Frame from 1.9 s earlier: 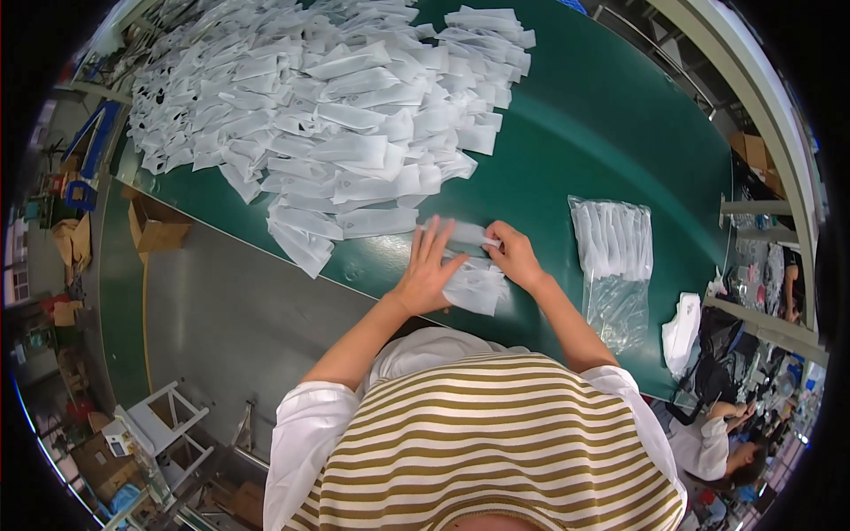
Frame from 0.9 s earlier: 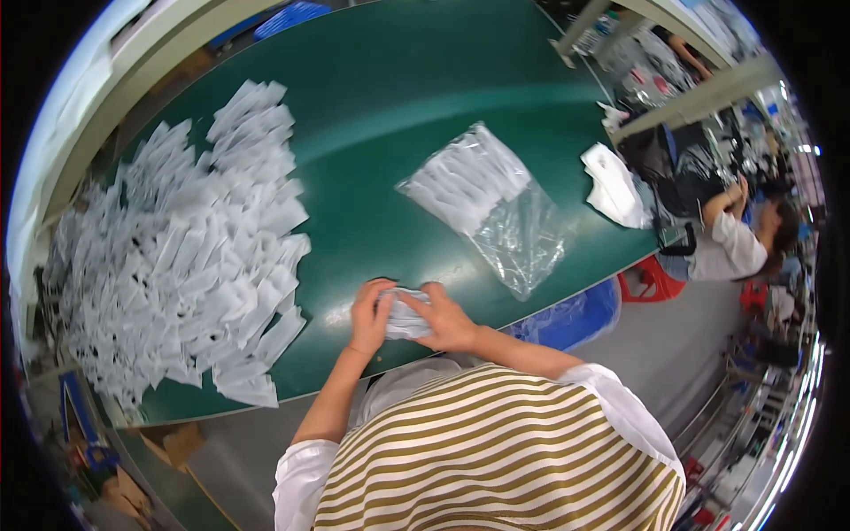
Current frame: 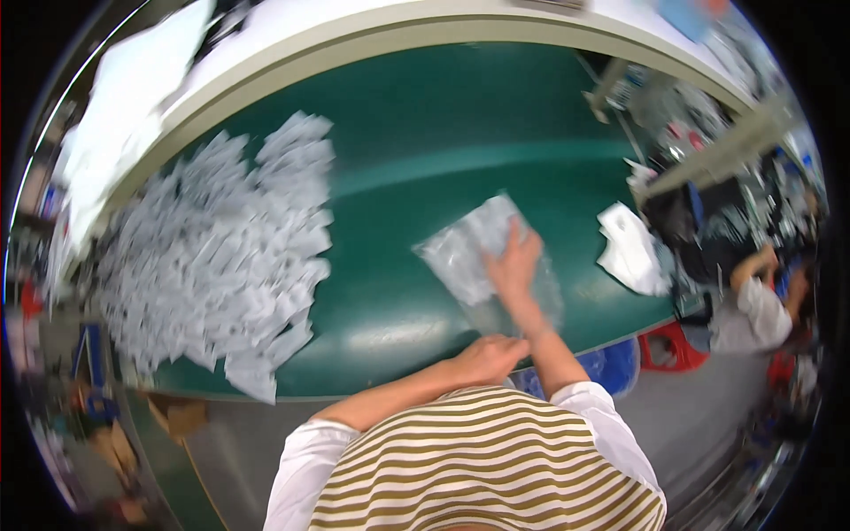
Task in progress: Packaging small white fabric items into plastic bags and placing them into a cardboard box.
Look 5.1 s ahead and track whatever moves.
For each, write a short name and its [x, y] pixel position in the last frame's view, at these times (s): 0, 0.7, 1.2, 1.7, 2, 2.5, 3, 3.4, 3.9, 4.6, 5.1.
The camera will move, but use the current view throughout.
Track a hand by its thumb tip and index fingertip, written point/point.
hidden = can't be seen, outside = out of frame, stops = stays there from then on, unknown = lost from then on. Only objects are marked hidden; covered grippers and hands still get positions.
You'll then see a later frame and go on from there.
clear plastic bag of white items: [489, 265] [510, 266] stops
bundle of white fabric sleeves: hidden hidden hidden [304, 389] [283, 401] [321, 368] [314, 361] [317, 362] [324, 368] [347, 371] [358, 367]
left hand: [517, 350]/[518, 344] [284, 386]/[268, 387] [313, 377]/[294, 365] [301, 401]/[291, 389] [277, 410]/[271, 401] [314, 380]/[311, 370] [304, 379]/[299, 369] [316, 386]/[312, 369] [310, 382]/[309, 367] [333, 381]/[331, 358] [346, 382]/[347, 356]
right hand: [485, 253]/[515, 218] [623, 284]/[629, 278] [329, 328]/[319, 322] [309, 380]/[300, 375] [272, 381]/[253, 371] [316, 352]/[294, 345] [335, 350]/[329, 344] [325, 349]/[324, 339] [339, 356]/[327, 343] [360, 318]/[354, 310] [342, 288]/[335, 280]

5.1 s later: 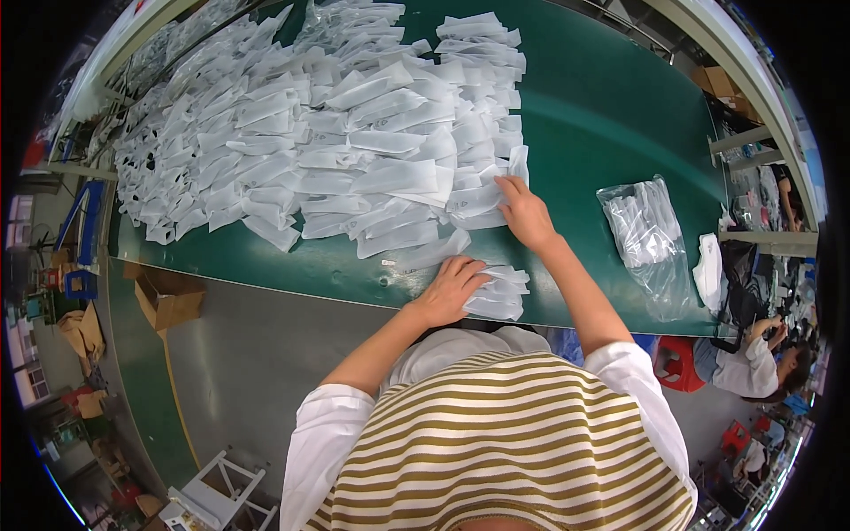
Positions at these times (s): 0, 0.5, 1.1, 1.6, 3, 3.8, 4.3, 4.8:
clear plastic bag of white items: [647, 243] [647, 243] [647, 243] [647, 243] [631, 236] [624, 238] [604, 225] [614, 227]
bundle of white fabric sleeves: [493, 292] [508, 287] [507, 269] [648, 350] [603, 233] hidden hidden hidden
left hand: [466, 305]/[487, 277] [486, 295]/[501, 261] [505, 286]/[511, 244] [644, 337]/[657, 298] [638, 324]/[640, 321] [640, 301]/[642, 293] [628, 305]/[634, 302] [623, 304]/[630, 297]
right hand: [505, 202]/[503, 192] [528, 266]/[529, 253] [513, 290]/[512, 240] [632, 372]/[656, 342] [582, 251]/[608, 222] [610, 267]/[621, 254] [604, 237]/[610, 231] [590, 239]/[590, 234]

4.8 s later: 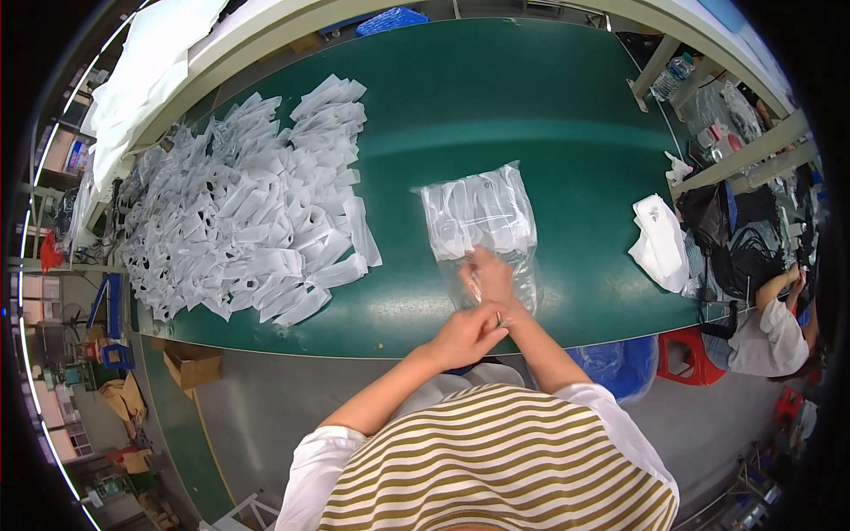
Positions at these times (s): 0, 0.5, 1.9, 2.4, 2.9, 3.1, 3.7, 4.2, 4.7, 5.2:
clear plastic bag of white items: [482, 239] [496, 239] [496, 240] [489, 236] [491, 221] stops
bundle of white fabric sleeves: hidden hidden hidden hidden hidden hidden [373, 292] [362, 277] [404, 313] [403, 317]
left hand: [496, 325]/[503, 315] [481, 230]/[478, 194] [533, 211]/[542, 186] [483, 315]/[486, 293] [480, 327]/[479, 308] [413, 349]/[411, 333] [354, 307]/[345, 287] [364, 295]/[355, 281] [391, 323]/[388, 311] [383, 326]/[383, 317]
right hand: [469, 258]/[472, 252] [502, 234]/[504, 235] [521, 233]/[527, 230] [459, 273]/[454, 266] [499, 286]/[494, 278] [476, 337]/[469, 329] [401, 298]/[397, 280] [380, 256]/[351, 245] [414, 258]/[413, 245] [403, 313]/[414, 299]

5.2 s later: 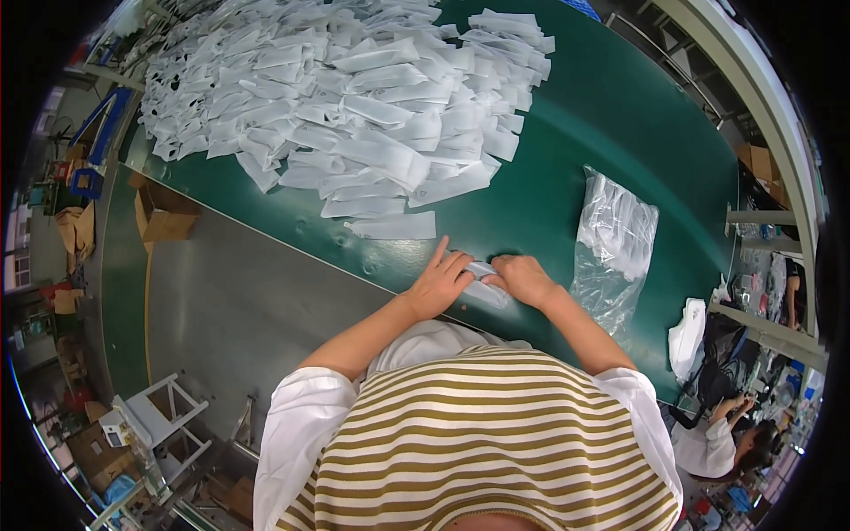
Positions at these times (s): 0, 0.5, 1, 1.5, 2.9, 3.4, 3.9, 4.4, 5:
bundle of white fabric sleeves: [483, 284] [445, 281] [454, 269] [450, 273] [501, 255] [512, 261] [512, 280] [578, 368] [612, 285]
left hand: [460, 284]/[466, 275] [422, 294]/[431, 267] [428, 287]/[438, 257] [427, 293]/[437, 254] [489, 273]/[480, 257] [511, 260]/[516, 241] [517, 258]/[528, 258] [566, 312]/[568, 300] [554, 329]/[553, 321]
right hand: [485, 281]/[498, 271] [428, 231]/[426, 219] [477, 200]/[476, 183] [444, 234]/[443, 221] [477, 296]/[521, 270] [491, 301]/[537, 265] [491, 294]/[528, 264] [548, 388]/[590, 378] [596, 290]/[637, 287]

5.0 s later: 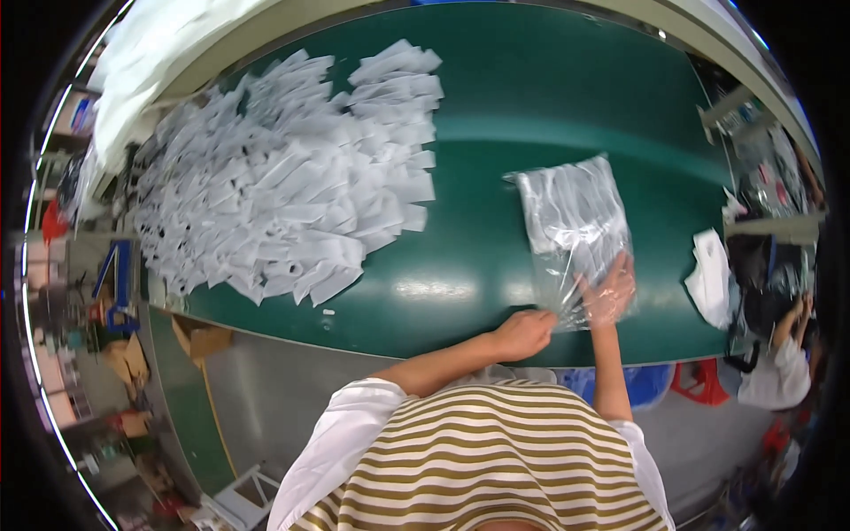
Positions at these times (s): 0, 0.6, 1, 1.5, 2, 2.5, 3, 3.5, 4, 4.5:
bundle of white fabric sleeves: [596, 263] [585, 229] [589, 222] [588, 230] hidden hidden hidden hidden hidden hidden
bundle of white fabric sleeves: hidden hidden hidden hidden hidden hidden [364, 314] [357, 310] [382, 322] [384, 318]
left hand: [545, 335]/[541, 328] [558, 207]/[568, 189] [585, 202]/[593, 177] [579, 208]/[587, 176] [361, 321]/[353, 307] [354, 333]/[344, 319] [356, 331]/[351, 314] [345, 324]/[338, 316] [372, 340]/[366, 319] [378, 341]/[373, 320]
right hand: [582, 275]/[623, 253] [589, 236]/[588, 209] [581, 234]/[589, 203] [572, 256]/[577, 220] [485, 309]/[470, 299] [376, 275]/[364, 263] [352, 293]/[338, 282] [372, 295]/[359, 287] [367, 268]/[363, 260] [372, 276]/[365, 266]

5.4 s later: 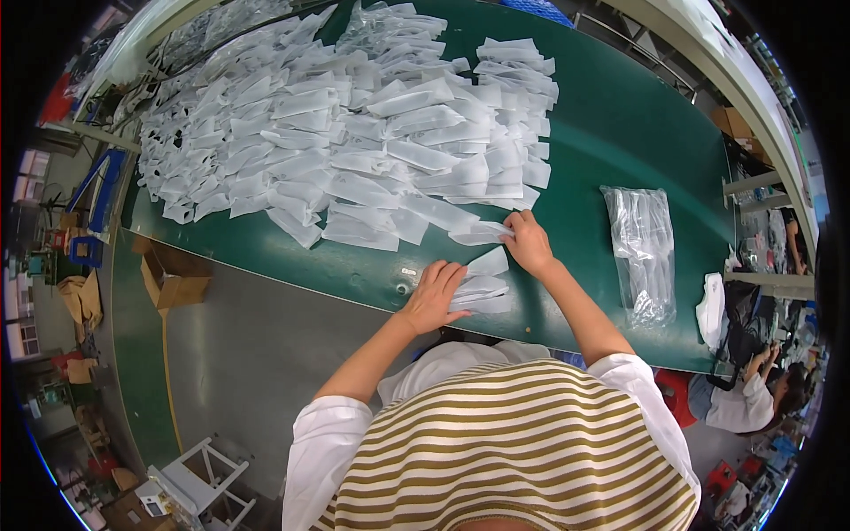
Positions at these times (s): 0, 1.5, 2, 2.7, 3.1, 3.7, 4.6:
bundle of white fabric sleeves: [479, 284] [495, 285] [491, 287] [493, 294] [489, 298] [494, 297] [500, 302]
left hand: [466, 313]/[467, 267] [474, 319]/[490, 264] [472, 319]/[489, 266] [472, 322]/[484, 273] [478, 323]/[481, 284] [483, 322]/[482, 288] [484, 322]/[487, 289]
right hand: [507, 235]/[506, 220] [510, 279]/[509, 267] [496, 295]/[500, 282] [502, 281]/[508, 266] [501, 277]/[505, 264] [500, 286]/[501, 272] [510, 260]/[512, 252]

